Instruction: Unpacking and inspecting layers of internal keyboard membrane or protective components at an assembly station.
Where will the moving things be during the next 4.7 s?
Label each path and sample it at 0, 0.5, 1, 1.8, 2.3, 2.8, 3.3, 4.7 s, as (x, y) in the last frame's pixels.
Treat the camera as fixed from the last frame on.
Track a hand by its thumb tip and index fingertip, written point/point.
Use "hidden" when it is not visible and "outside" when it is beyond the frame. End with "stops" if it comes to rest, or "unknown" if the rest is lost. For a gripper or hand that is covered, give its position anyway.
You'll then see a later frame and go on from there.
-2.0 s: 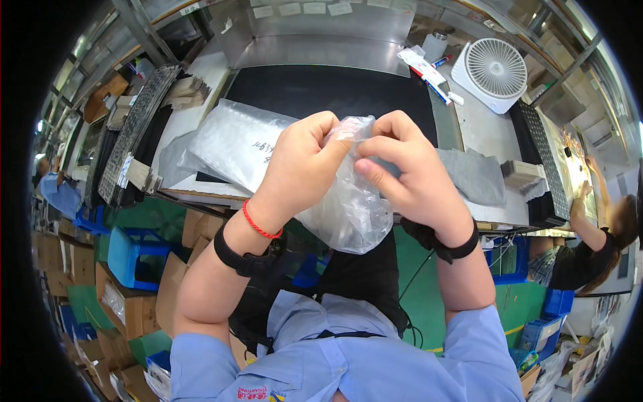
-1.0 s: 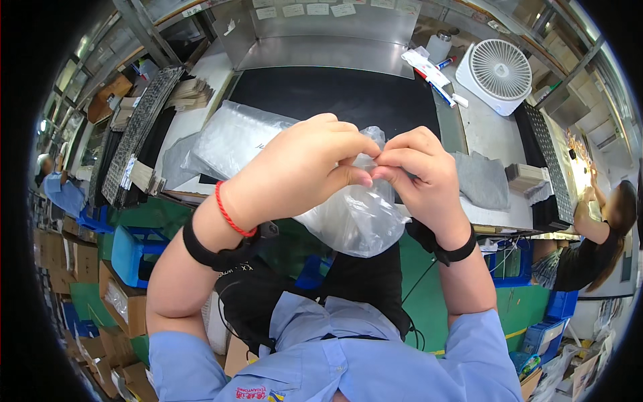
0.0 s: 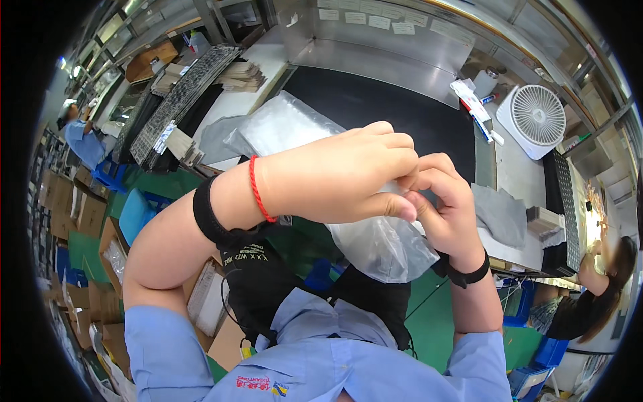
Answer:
clear plastic bag with handwriting: (334, 181) (325, 181) (322, 180) (320, 179) (319, 180) (321, 172) (320, 169) (323, 162)
left hand: (399, 209)/(393, 191) (374, 194)/(371, 187) (388, 202)/(389, 190) (372, 198)/(370, 192) (379, 218)/(382, 205) (373, 194)/(374, 192) (378, 217)/(379, 210) (377, 222)/(380, 218)
right hand: (400, 199)/(407, 192) (405, 202)/(414, 197) (398, 211)/(404, 206) (407, 216)/(420, 208) (393, 224)/(398, 217) (408, 220)/(411, 213) (396, 227)/(397, 222) (386, 250)/(394, 240)

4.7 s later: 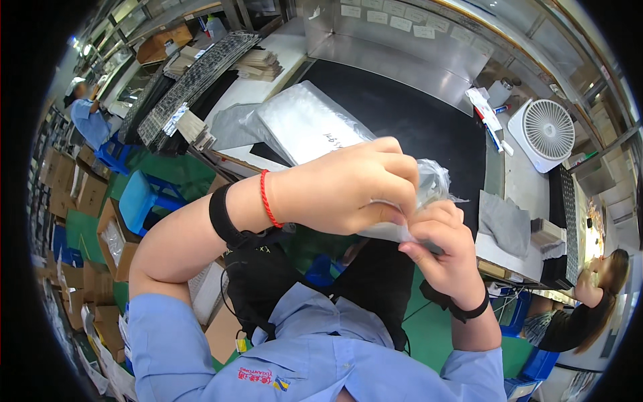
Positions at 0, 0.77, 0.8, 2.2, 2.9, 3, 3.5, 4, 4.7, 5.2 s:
clear plastic bag with handwriting: (344, 156) (359, 172) (359, 172) (374, 136) (385, 145) (384, 144) (376, 148) (356, 114) (265, 19) (280, 104)
stack of translucent keyboard membranes: (344, 156) (361, 175) (361, 174) (378, 140) (377, 145) (376, 146) (398, 158) (444, 167) (434, 141) (424, 133)
left hand: (394, 221)/(397, 217) (286, 100)/(276, 90) (288, 100)/(276, 91) (278, 74)/(287, 72) (299, 77)/(307, 89) (296, 76)/(303, 88) (304, 80)/(306, 84) (265, 46)/(264, 51) unknown
right hand: (399, 249)/(407, 240) (433, 249)/(440, 238) (433, 248)/(440, 237) (447, 183)/(468, 166) (468, 187)/(467, 174) (472, 186)/(470, 173) (474, 193)/(474, 177) (531, 215)/(529, 199) (496, 194)/(495, 186) (410, 147)/(458, 125)

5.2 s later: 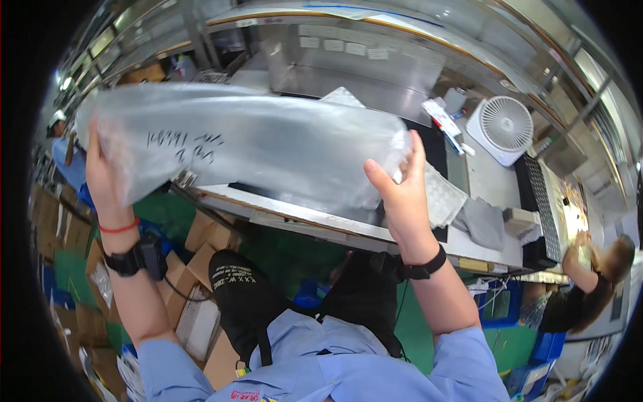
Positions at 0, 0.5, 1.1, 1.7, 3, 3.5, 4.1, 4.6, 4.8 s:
clear plastic bag with handwriting: (251, 141) (372, 153) (466, 188) (421, 189) (433, 24) (476, 56) stops
stack of translucent keyboard membranes: (407, 156) (407, 156) (407, 156) (407, 156) (407, 156) (407, 156) (389, 150) (343, 169) (339, 172)
left hand: (94, 129)/(109, 111) (207, 131)/(229, 122) (368, 196)/(375, 192) (374, 204)/(379, 179) (293, 49)/(298, 40) (316, 183)/(324, 178) (364, 257)/(374, 263) (356, 248)/(364, 241) (368, 263)/(367, 245)
right hand: (367, 165)/(412, 138) (489, 165)/(478, 157) (544, 191)/(547, 182) (416, 228)/(425, 170) (510, 52)/(511, 50) (499, 84)/(520, 76) (422, 205)/(435, 184) (380, 269)/(389, 222) (381, 260)/(372, 244)

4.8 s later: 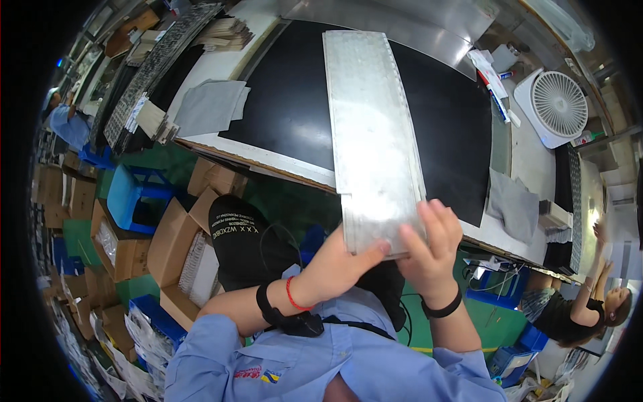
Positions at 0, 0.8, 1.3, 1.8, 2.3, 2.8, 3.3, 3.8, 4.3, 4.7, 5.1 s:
stack of translucent keyboard membranes: (374, 141) (420, 170) (355, 150) (332, 142) (336, 143) (342, 147) (341, 148) (344, 148) (346, 146) (346, 146) (345, 134)
left hand: (388, 245)/(388, 217) (332, 142)/(388, 138) (284, 111)/(286, 92) (264, 108)/(257, 86) (271, 115)/(259, 92) (351, 211)/(363, 180) (334, 265)/(335, 257) (281, 205)/(286, 201) (252, 153)/(254, 130) (259, 203)/(257, 201) (294, 228)/(303, 223)
right hand: (403, 238)/(397, 224) (496, 280)/(503, 245) (459, 219)/(459, 196) (447, 212)/(475, 183) (451, 211)/(478, 185) (412, 251)/(449, 198) (419, 247)/(442, 201) (448, 234)/(446, 222) (456, 236)/(457, 219) (457, 236)/(459, 217) (449, 243)/(460, 232)

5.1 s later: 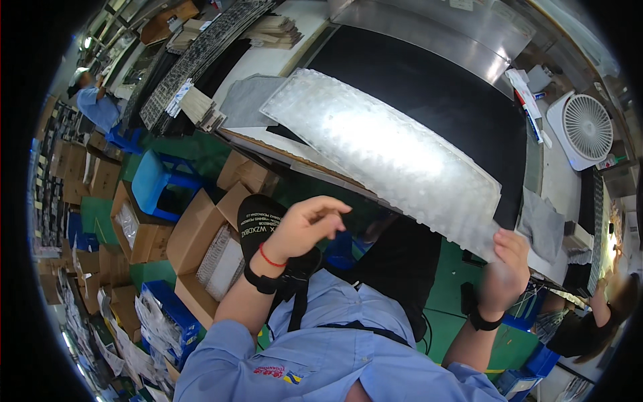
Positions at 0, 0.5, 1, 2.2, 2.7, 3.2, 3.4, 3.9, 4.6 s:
translucent dotted keyboard membrane sheet: (387, 166) (399, 235) (394, 205) (424, 177) (390, 180) (391, 196) (392, 195) (395, 201) (398, 199)
left hand: (337, 228)/(345, 225) (349, 226)/(404, 195) (317, 194)/(311, 163) (260, 135)/(276, 115) (272, 95)/(277, 81) (273, 195)/(297, 208) (348, 212)/(369, 223) (352, 209)/(364, 203) (349, 210)/(360, 200)
right hand: (484, 255)/(496, 245) (536, 308)/(534, 292) (495, 239)/(490, 227) (521, 240)/(538, 219) (475, 251)/(475, 250) (462, 263)/(462, 256) (459, 266)/(459, 256) (471, 235)/(493, 217) (452, 260)/(459, 245)

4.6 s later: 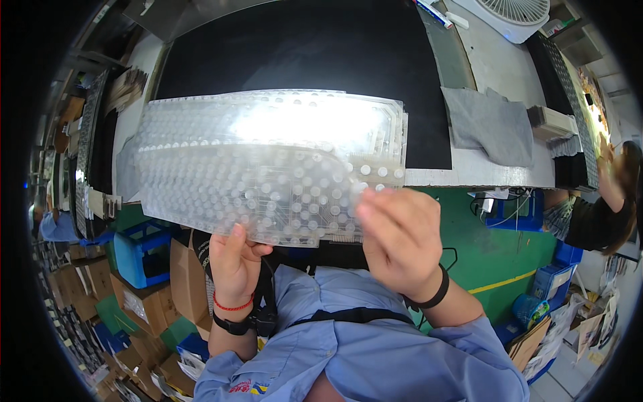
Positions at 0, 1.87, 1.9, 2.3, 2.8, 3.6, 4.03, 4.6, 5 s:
translucent dotted keyboard membrane sheet: (263, 193) (315, 122) (319, 121) (320, 128) (320, 129) (343, 62) (326, 42) (314, 43) (314, 43)
left hand: (234, 224)/(245, 205) (247, 229)/(271, 209) (256, 230)/(280, 212) (293, 233)/(311, 222) (295, 237)/(314, 222) (260, 214)/(291, 210) (271, 186)/(306, 198) (282, 214)/(305, 209) (283, 212)/(307, 210)
right hand: (362, 232)/(349, 219) (441, 172)/(449, 145) (441, 173)/(451, 144) (430, 183)/(434, 165) (430, 180)/(434, 161) (481, 76)/(494, 46) (460, 50)/(474, 38) (352, 266)/(342, 180) (364, 328)/(344, 264)

